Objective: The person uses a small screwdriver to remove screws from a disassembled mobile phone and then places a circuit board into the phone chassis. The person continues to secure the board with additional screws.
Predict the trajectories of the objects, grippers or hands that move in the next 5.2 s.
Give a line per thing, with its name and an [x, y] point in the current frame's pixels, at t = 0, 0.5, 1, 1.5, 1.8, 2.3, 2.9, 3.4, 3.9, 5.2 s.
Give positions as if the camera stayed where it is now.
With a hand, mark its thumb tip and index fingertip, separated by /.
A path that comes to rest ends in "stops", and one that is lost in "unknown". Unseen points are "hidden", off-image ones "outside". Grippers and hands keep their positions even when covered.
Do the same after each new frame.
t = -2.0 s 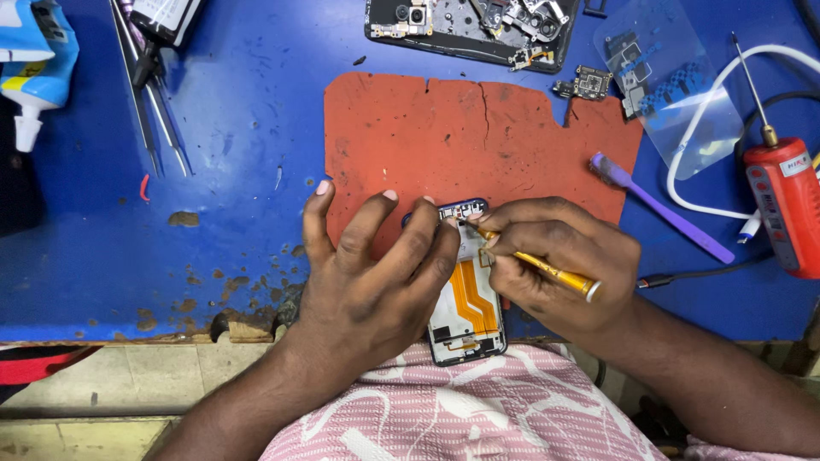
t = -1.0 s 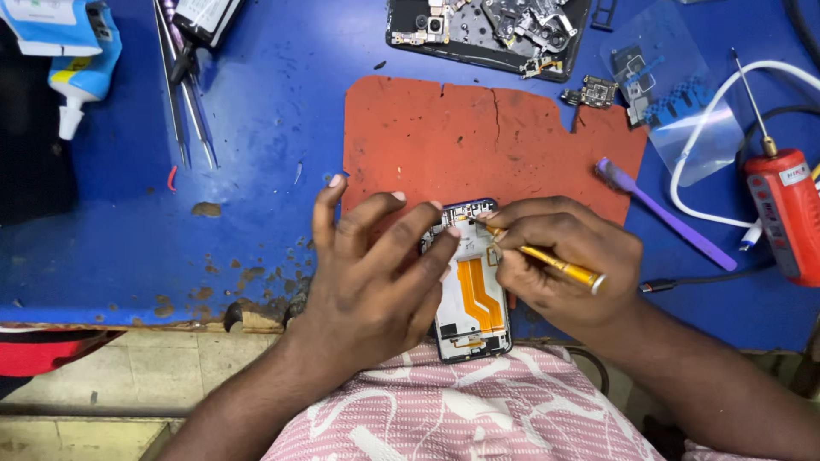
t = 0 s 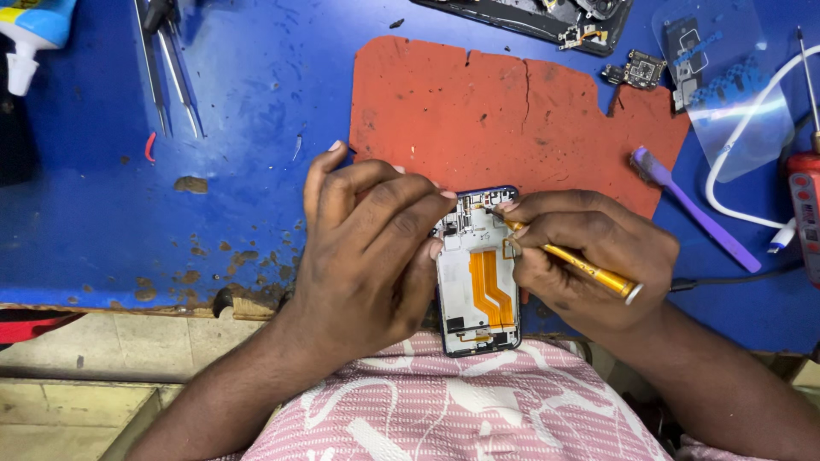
gold precision screwdriver: [568, 257] [566, 260] [562, 260] [559, 264] [563, 263] [561, 266] [558, 267] [556, 273] [569, 271] [553, 281]
left hand: [422, 247]/[443, 201] [423, 235]/[437, 197] [458, 257]/[457, 187] [465, 247]/[460, 192] [461, 254]/[461, 190] [469, 247]/[460, 182] [468, 253]/[458, 193] [465, 247]/[462, 192] [470, 251]/[465, 189] [467, 255]/[468, 184]
right hand: [513, 243]/[531, 228] [518, 256]/[536, 240] [511, 263]/[530, 243] [509, 261]/[525, 246] [511, 266]/[529, 247] [507, 267]/[525, 247] [506, 270]/[521, 250] [503, 275]/[510, 249] [512, 266]/[525, 254] [499, 280]/[511, 255]

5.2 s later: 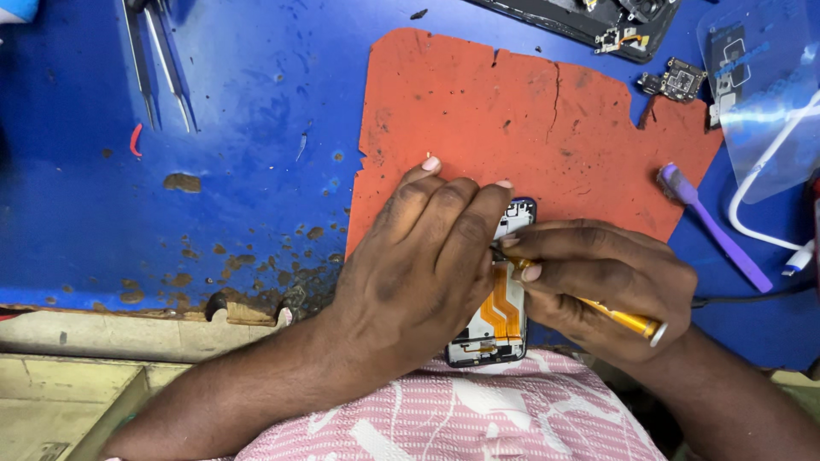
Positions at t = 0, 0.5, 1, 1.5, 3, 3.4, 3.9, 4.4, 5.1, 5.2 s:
gold precision screwdriver: [583, 298] [579, 298] [578, 282] [577, 276] [589, 275] [588, 275] [585, 275] [620, 252] [572, 276] [574, 275]
left hand: [487, 261]/[498, 187] [483, 262]/[498, 183] [469, 264]/[493, 182] [458, 236]/[485, 187] [462, 257]/[511, 187] [466, 261]/[509, 203] [457, 256]/[503, 199] [439, 272]/[477, 238] [461, 268]/[468, 237] [463, 267]/[469, 238]
right hand: [523, 292]/[538, 266] [519, 291]/[538, 267] [528, 276]/[544, 258] [526, 271]/[537, 253] [535, 272]/[548, 257] [529, 276]/[547, 257] [525, 274]/[543, 253] [560, 250]/[579, 233] [515, 277]/[535, 256] [515, 278]/[537, 255]

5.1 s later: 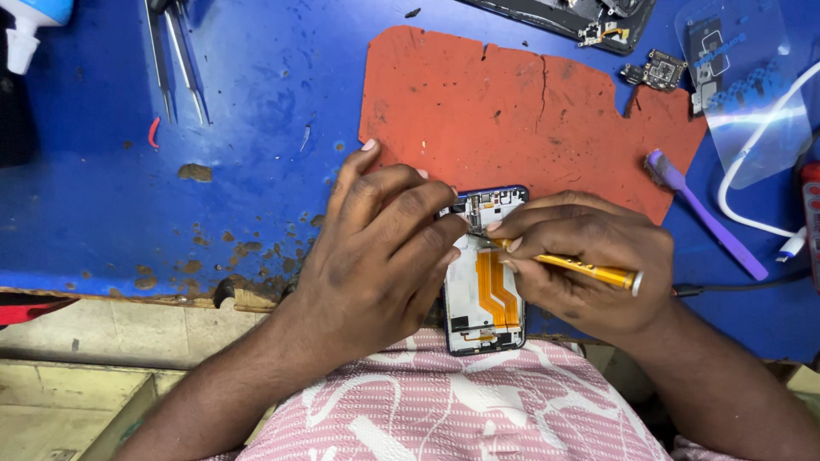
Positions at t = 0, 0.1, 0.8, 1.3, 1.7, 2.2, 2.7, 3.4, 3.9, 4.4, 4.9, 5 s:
gold precision screwdriver: [559, 260] [560, 259] [560, 260] [629, 229] [632, 227] [579, 245] [586, 244] [578, 240] [580, 236] [589, 237] [584, 243] [584, 243]
left hand: [453, 257]/[458, 226] [455, 256]/[459, 226] [426, 260]/[458, 227] [444, 266]/[468, 231] [458, 262]/[465, 232] [451, 262]/[471, 227] [451, 263]/[470, 230] [453, 261]/[478, 211] [453, 258]/[477, 207] [458, 261]/[478, 206] [456, 256]/[480, 226] [461, 257]/[472, 223]
right hand: [504, 263]/[523, 242] [504, 264]/[525, 242] [508, 264]/[524, 244] [568, 220]/[606, 201] [569, 217]/[604, 199] [533, 237]/[547, 223] [534, 236]/[551, 221] [536, 236]/[544, 220] [539, 236]/[546, 219] [541, 233]/[558, 219] [531, 234]/[550, 218] [532, 235]/[551, 218]

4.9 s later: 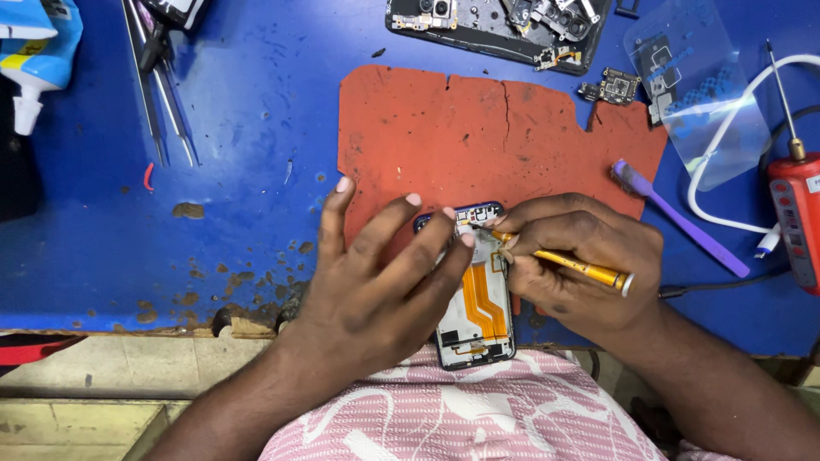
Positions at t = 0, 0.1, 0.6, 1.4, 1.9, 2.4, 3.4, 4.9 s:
gold precision screwdriver: [555, 257] [555, 258] [554, 257] [558, 255] [560, 255] [631, 229] [716, 197] [686, 178]
phone chassis with orange flex cable: [466, 286] [468, 286] [466, 285] [465, 282] [466, 283] [466, 284] [478, 237] [520, 226]
left hand: [439, 277]/[457, 247] [443, 277]/[448, 245] [440, 278]/[451, 253] [398, 270]/[417, 249] [395, 271]/[420, 251] [389, 261]/[411, 247] [416, 279]/[428, 160] [387, 239]/[402, 229]
right hand: [506, 252]/[522, 236] [507, 253]/[522, 236] [505, 254]/[520, 237] [509, 249]/[522, 236] [509, 246]/[523, 235] [574, 222]/[612, 206] [658, 188]/[692, 174] [648, 181]/[667, 172]

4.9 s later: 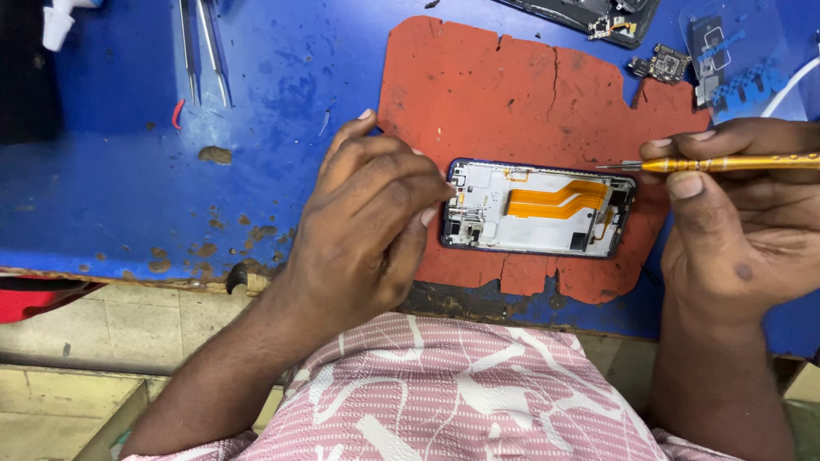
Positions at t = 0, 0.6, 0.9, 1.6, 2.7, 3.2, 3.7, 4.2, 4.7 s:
gold precision screwdriver: [724, 163] [708, 166] [698, 167] [813, 92] outside outside [795, 6] [752, 83] [729, 112]
left hand: [417, 208]/[437, 196] outside/[457, 427] [419, 426]/[447, 394] [519, 12]/outside outside outside [494, 7]/outside [539, 119]/[521, 88] [527, 114]/[514, 90]
right hand: [686, 164]/[703, 158] [690, 172]/[696, 169] [684, 182]/[691, 176] outside/[802, 99] [802, 52]/[818, 30] [712, 28]/outside [744, 34]/outside [709, 90]/[806, 60] [693, 107]/outside

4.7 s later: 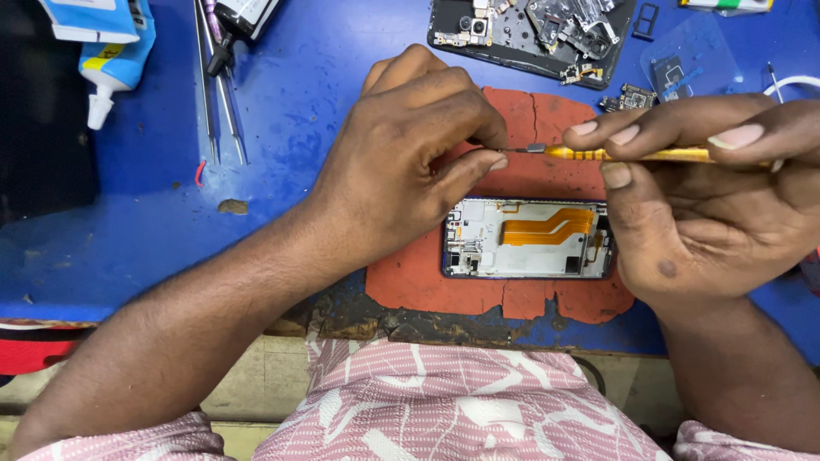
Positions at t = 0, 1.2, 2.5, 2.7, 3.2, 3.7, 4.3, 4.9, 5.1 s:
gold precision screwdriver: [644, 155] [625, 158] [663, 198] [737, 148] [750, 130] [562, 234] [491, 240] [480, 244] [476, 246]
left hand: [497, 165]/[483, 147] [487, 165]/[472, 151] [426, 185]/[418, 174] [439, 191]/[432, 180] [452, 200]/[442, 180] [436, 153]/[423, 151] [430, 161]/[420, 157] stops
right hand: [621, 153]/[706, 138] [599, 156]/[663, 120] [666, 184]/[677, 178] [745, 130]/[759, 123] [739, 116]/[762, 97] [563, 227]/[583, 209] [509, 235]/[518, 229] [497, 276]/[489, 253] [484, 275]/[509, 247]

